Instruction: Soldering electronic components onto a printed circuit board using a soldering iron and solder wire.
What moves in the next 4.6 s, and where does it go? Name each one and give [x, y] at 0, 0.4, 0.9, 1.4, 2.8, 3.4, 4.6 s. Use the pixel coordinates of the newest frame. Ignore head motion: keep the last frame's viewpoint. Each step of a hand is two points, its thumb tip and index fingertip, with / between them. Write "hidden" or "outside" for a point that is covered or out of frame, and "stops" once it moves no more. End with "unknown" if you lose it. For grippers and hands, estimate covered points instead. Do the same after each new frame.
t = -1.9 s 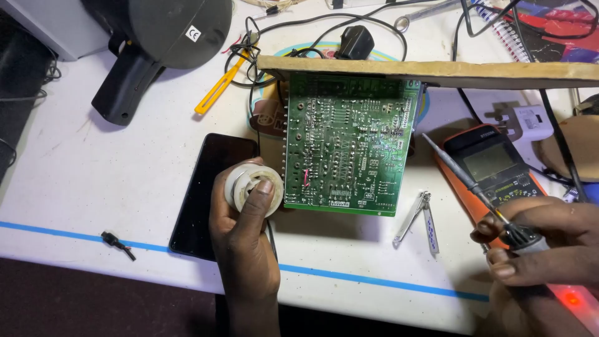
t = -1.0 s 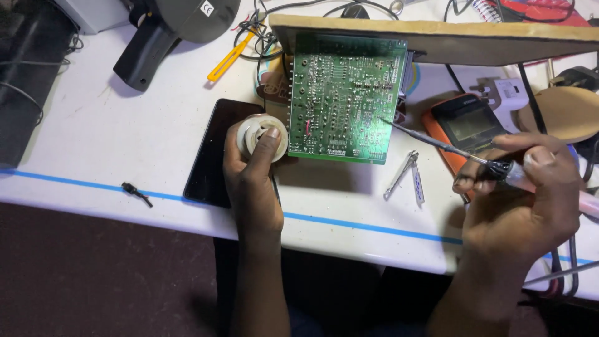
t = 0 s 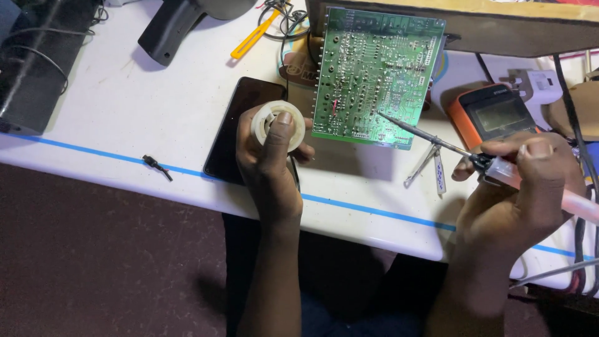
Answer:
soldering iron with translucent handle: [501, 171] [490, 167] [489, 171] stops
right hand: [526, 152]/[497, 156] [509, 146]/[480, 156] [501, 152]/[482, 160] [490, 167]/[480, 161] [472, 183]/[496, 174] [474, 183]/[492, 172] [477, 176]/[504, 169]

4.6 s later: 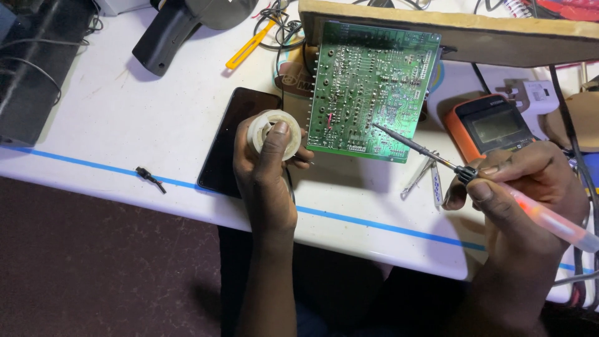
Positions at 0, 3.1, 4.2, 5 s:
soldering iron with translucent handle: [484, 183] [554, 166] [565, 167] [540, 151]
white solder wire spool: [275, 136] [320, 209] [306, 185] [275, 143]
left hand: [280, 126]/[282, 119] outside [301, 208]/[318, 143] [306, 157]/[268, 111]
right hand: [471, 186]/[497, 179] [558, 173]/[554, 198] [582, 172]/[573, 164] [568, 160]/[547, 127]

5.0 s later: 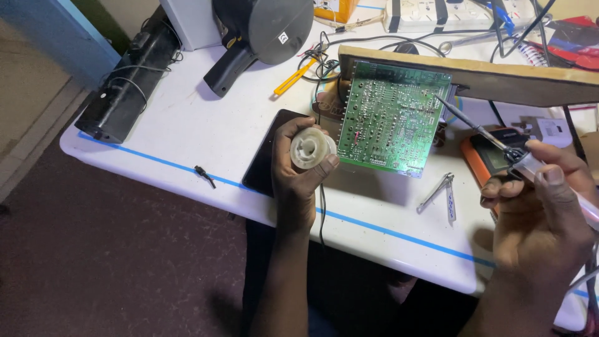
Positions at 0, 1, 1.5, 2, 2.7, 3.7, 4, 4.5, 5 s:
soldering iron with translucent handle: [529, 167] [523, 155] [510, 144] [505, 147] hidden [532, 170] [531, 169] [528, 167] [479, 160]
white solder wire spool: [313, 150] [378, 210] [378, 210] [378, 210] [378, 210] [378, 210] [377, 214] [317, 104] [325, 122]
black smartphone: [271, 153] [285, 142] [290, 147] [289, 158] [287, 144] [271, 138] stops
left hand: [337, 159]/[311, 124] [304, 146]/[283, 115] [312, 149]/[288, 120] [306, 191]/[271, 153] [293, 180]/[274, 141] [405, 239]/[396, 195] [392, 219]/[390, 190] [333, 100]/[331, 84] [343, 127]/[328, 91]
right hand: [547, 172]/[536, 149] [549, 194]/[522, 194] [542, 206]/[519, 203] [541, 216]/[522, 205] unknown

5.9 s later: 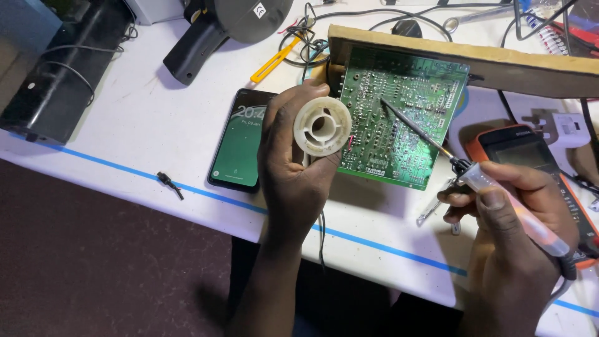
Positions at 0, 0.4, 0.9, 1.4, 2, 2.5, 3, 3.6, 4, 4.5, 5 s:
soldering iron with translucent handle: [475, 179] [473, 184] [472, 184] [477, 184] [473, 185] [473, 184] [468, 185] [470, 186] [474, 180] [472, 183] [465, 186]
white solder wire spool: [322, 126] [332, 131] [345, 135] stops
left hand: [348, 132]/[325, 95] [338, 124]/[333, 96] [348, 126]/[353, 96] [336, 130]/[358, 97] [337, 130]/[356, 96] [336, 129]/[356, 95] [335, 131]/[359, 97] [346, 126]/[358, 96] [336, 128]/[356, 96] stops
right hand: [487, 189]/[488, 169] [473, 201]/[490, 180] [471, 201]/[484, 177] [491, 201]/[496, 174] [480, 201]/[490, 175] [483, 200]/[489, 174] [471, 203]/[483, 180] [463, 208]/[480, 188] [477, 201]/[490, 175] [478, 199]/[487, 176] [463, 199]/[476, 179]

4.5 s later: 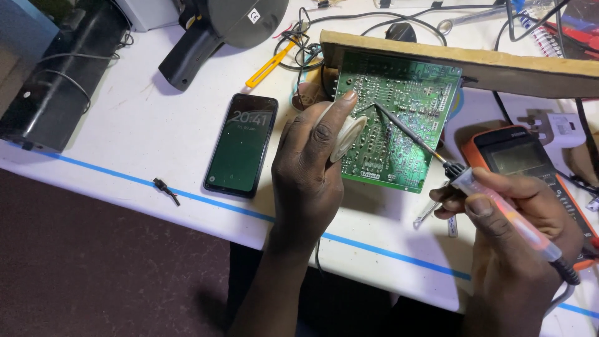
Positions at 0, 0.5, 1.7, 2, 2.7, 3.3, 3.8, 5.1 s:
left hand: [330, 131]/[351, 100] [331, 130]/[352, 100] [337, 130]/[350, 101] [335, 132]/[351, 101] [339, 132]/[350, 102] [355, 131]/[349, 102] [339, 131]/[348, 100] [338, 131]/[343, 103]
right hand: [473, 199]/[482, 176] [458, 199]/[471, 178] [470, 204]/[482, 178] [459, 204]/[474, 181] [469, 205]/[481, 178] [468, 205]/[477, 178] [475, 203]/[485, 178] [470, 200]/[478, 178]

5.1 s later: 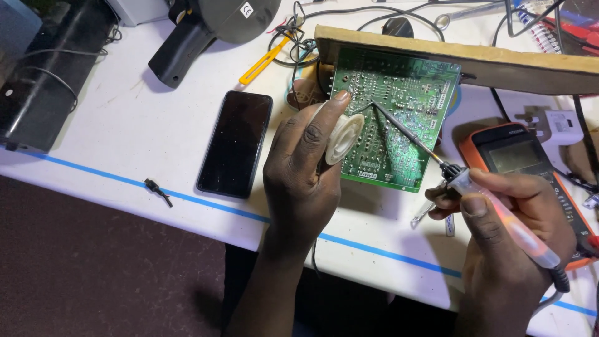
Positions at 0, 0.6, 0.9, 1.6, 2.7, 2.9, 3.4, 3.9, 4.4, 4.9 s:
soldering iron with translucent handle: [462, 183] [464, 185] [460, 185] [472, 181] [466, 182] [466, 182] [467, 184] [464, 184] [481, 183] [465, 185]
left hand: [336, 128]/[342, 100] [340, 129]/[341, 98] [339, 130]/[339, 99] [336, 128]/[328, 100] [340, 129]/[336, 99] [341, 130]/[337, 99] [335, 129]/[338, 99] [334, 129]/[332, 99] [322, 129]/[324, 97] [332, 129]/[328, 99]
right hand: [472, 200]/[479, 177] [477, 198]/[483, 175] [467, 201]/[476, 183] [504, 179]/[472, 182] [487, 186]/[476, 174] [487, 188]/[478, 175] [490, 193]/[483, 175] [482, 194]/[484, 177] [504, 193]/[497, 175] [483, 197]/[485, 177]

